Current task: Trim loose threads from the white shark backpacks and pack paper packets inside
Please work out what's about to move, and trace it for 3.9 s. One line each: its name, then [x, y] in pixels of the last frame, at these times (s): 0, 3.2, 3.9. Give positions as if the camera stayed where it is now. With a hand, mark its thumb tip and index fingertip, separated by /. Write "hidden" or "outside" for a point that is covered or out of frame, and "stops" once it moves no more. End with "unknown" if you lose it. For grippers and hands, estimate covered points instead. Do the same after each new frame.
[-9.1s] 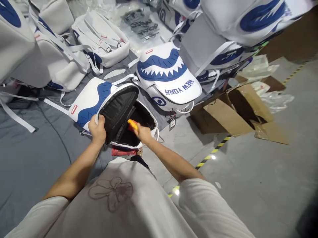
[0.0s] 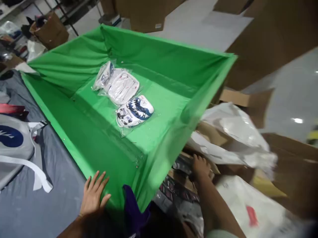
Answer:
small cardboard box with white paper: [189, 169] outside outside
right hand: [195, 159]/[192, 156] outside outside

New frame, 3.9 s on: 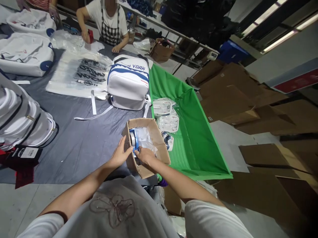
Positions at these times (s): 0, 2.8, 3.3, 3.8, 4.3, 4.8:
small cardboard box with white paper: [147, 147] [130, 145] stops
blue tape dispenser: [134, 141] hidden [97, 125] [94, 157] [92, 155] [93, 154]
clear tape roll with black hub: [133, 139] hidden [101, 125] [93, 153] stops

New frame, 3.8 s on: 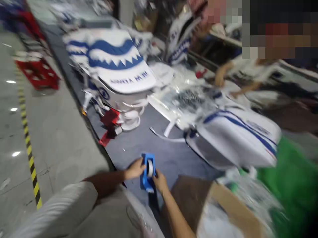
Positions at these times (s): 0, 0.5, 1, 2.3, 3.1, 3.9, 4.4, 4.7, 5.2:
blue tape dispenser: [148, 173] [148, 170] [148, 170] [149, 172] [150, 164] stops
left hand: [145, 165]/[145, 159] [146, 157]/[152, 152] [147, 161]/[153, 157] [154, 167]/[159, 153] [150, 164]/[158, 162] [155, 164]/[154, 165] [155, 161]/[156, 164] [155, 162]/[155, 164] [155, 162]/[160, 162]
right hand: [153, 177]/[150, 170] [150, 176]/[154, 175] [152, 182]/[155, 179] [147, 183]/[151, 186] [150, 169]/[153, 168] [150, 173]/[150, 173] [150, 174]/[151, 174] [151, 174]/[150, 173] [151, 172]/[153, 171]

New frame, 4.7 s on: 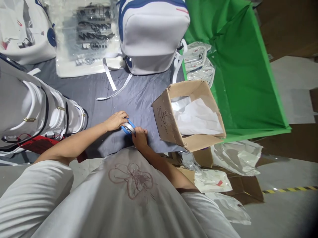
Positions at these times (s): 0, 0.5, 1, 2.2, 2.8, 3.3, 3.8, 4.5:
blue tape dispenser: [128, 127] [129, 127] [124, 125] [126, 132] [124, 138] stops
clear tape roll with black hub: [130, 127] [130, 126] [128, 128] [132, 126] [131, 131] [133, 131] [127, 121] [127, 119]
left hand: [126, 125]/[128, 124] [126, 125]/[129, 120] [123, 125]/[124, 115] [116, 119]/[120, 117] [122, 119]/[127, 126] [127, 119]/[128, 126] [114, 112]/[121, 117] [116, 112]/[120, 116]
right hand: [134, 133]/[133, 133] [132, 133]/[132, 130] [131, 131]/[131, 131] [132, 124]/[137, 126] [133, 125]/[138, 131] [136, 126]/[138, 131] [130, 136]/[128, 139] [135, 137]/[137, 138]

